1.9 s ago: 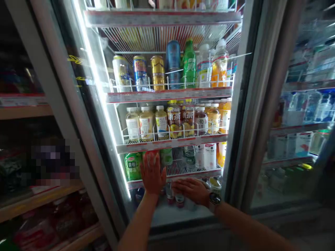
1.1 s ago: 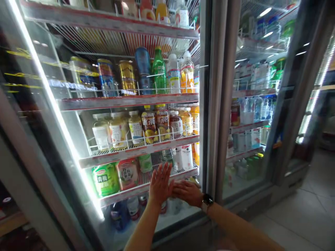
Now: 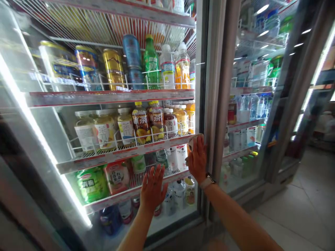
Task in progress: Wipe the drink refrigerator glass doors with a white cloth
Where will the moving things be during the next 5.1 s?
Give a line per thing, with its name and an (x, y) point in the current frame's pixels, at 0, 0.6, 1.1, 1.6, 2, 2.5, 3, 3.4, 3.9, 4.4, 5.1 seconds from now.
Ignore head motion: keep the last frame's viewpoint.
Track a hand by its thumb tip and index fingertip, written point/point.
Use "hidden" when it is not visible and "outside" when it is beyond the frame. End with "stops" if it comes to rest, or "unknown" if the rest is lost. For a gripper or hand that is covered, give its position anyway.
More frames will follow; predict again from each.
white cloth: (195, 144) (191, 152) (171, 190) (132, 170) (105, 209) (56, 196) (34, 216) (47, 205) (77, 241) (50, 217) (82, 210)
left hand: (165, 181)/(163, 169) (163, 181)/(163, 170) (111, 196)/(97, 190) (74, 205)/(50, 200) (74, 208)/(51, 200) (79, 213)/(54, 207) (68, 229)/(41, 219) (87, 195)/(46, 198) (100, 229)/(78, 232) (79, 214)/(47, 215) (99, 215)/(83, 207)
right hand: (191, 154)/(195, 141) (187, 160)/(189, 148) (175, 195)/(163, 192) (135, 184)/(121, 175) (116, 212)/(91, 214) (66, 206)/(28, 202) (60, 223)/(19, 217) (109, 191)/(90, 183) (107, 192)/(90, 183) (111, 189)/(93, 182) (112, 203)/(101, 195)

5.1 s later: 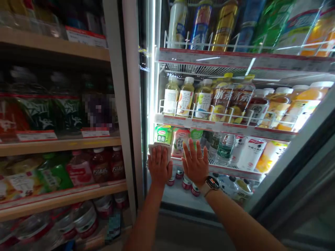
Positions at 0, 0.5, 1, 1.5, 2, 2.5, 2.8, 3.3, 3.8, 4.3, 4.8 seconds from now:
white cloth: (160, 151) (167, 159) (169, 160) (158, 158) (148, 155) (141, 148) (170, 164) (144, 172) (158, 149) (150, 143) (137, 150)
left hand: (168, 161)/(162, 149) (171, 167)/(169, 157) (176, 170)/(175, 160) (169, 167)/(163, 157) (159, 163)/(149, 154) (155, 157)/(146, 146) (178, 172)/(174, 162) (153, 177)/(147, 168) (169, 159)/(162, 148) (163, 154)/(155, 143) (152, 158)/(141, 147)

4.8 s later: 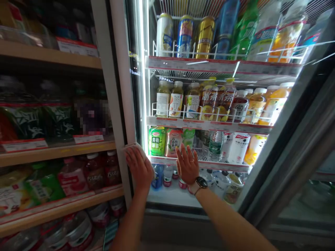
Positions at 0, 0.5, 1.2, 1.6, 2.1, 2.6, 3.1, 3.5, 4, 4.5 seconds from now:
white cloth: (133, 152) (159, 152) (159, 149) (145, 146) (165, 152) (140, 157) (163, 154) (165, 152) (169, 152) (187, 116)
left hand: (148, 158)/(137, 149) (165, 162)/(163, 151) (165, 159)/(160, 148) (158, 152)/(145, 143) (171, 163)/(171, 153) (154, 161)/(143, 153) (174, 164)/(165, 153) (158, 176)/(151, 159) (161, 170)/(153, 158) (172, 168)/(152, 157)
right hand: (178, 160)/(177, 149) (178, 160)/(177, 149) (178, 160)/(176, 149) (178, 160)/(176, 148) (179, 160)/(176, 149) (178, 161)/(177, 149) (182, 163)/(179, 151) (160, 166)/(155, 150) (175, 160)/(161, 152) (190, 131)/(181, 115)

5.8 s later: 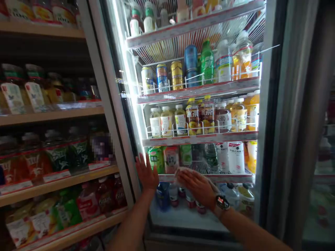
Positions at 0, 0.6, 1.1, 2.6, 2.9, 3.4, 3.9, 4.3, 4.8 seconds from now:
white cloth: (187, 177) (247, 161) (212, 175) (206, 172) (207, 172) (257, 173) (191, 169) (274, 178) (197, 174)
left hand: (154, 165)/(145, 155) (158, 165)/(150, 155) (184, 170)/(181, 159) (186, 176)/(182, 165) stops
right hand: (193, 183)/(178, 176) (237, 171)/(244, 157) (215, 185)/(211, 172) (201, 181)/(202, 168) (209, 182)/(204, 169) (244, 179)/(255, 167) (194, 180)/(187, 168) (260, 184)/(270, 170) (191, 184)/(194, 171)

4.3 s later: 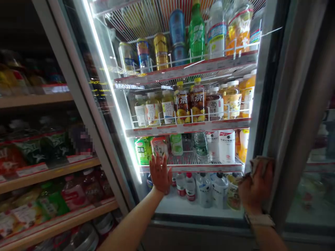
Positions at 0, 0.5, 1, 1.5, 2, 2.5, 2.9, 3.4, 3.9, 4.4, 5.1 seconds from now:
white cloth: (261, 167) (182, 165) (217, 161) (241, 165) (181, 177) (249, 172) (227, 171) (179, 166) (254, 166) (214, 159) (128, 126)
left hand: (170, 167)/(165, 156) (169, 167)/(165, 156) (170, 167)/(164, 155) (171, 167)/(165, 154) (171, 167)/(165, 156) (169, 167)/(165, 156) (170, 167)/(165, 156) (169, 167)/(165, 156) (155, 170)/(151, 157) (133, 161)/(123, 150) (134, 163)/(125, 151)
right hand: (246, 174)/(258, 159) (176, 175)/(178, 162) (212, 172)/(210, 159) (226, 171)/(238, 160) (181, 187)/(172, 177) (236, 180)/(244, 170) (213, 176)/(224, 165) (181, 176)/(176, 164) (243, 173)/(253, 161) (197, 166)/(208, 157) (134, 141)/(117, 130)

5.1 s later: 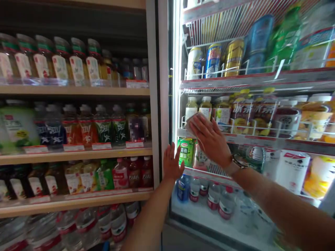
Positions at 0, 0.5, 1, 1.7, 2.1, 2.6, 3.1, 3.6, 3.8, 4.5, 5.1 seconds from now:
white cloth: (197, 124) (196, 167) (202, 125) (200, 184) (202, 122) (198, 187) (208, 113) (214, 181) (237, 169) (249, 189) (272, 130)
left hand: (181, 160)/(179, 147) (182, 160)/(179, 147) (181, 159)/(179, 147) (181, 159)/(179, 147) (181, 159)/(179, 147) (180, 159)/(179, 148) (181, 158)/(179, 147) (180, 158)/(179, 147) (180, 157)/(179, 146) (233, 167)/(239, 153) (233, 168)/(236, 153)
right hand: (198, 140)/(189, 126) (202, 177)/(188, 169) (205, 140)/(192, 127) (206, 190)/(189, 185) (204, 136)/(193, 122) (200, 194)/(188, 188) (211, 130)/(195, 122) (215, 188)/(203, 183) (242, 177)/(227, 173) (256, 198)/(237, 190) (274, 149)/(257, 134)

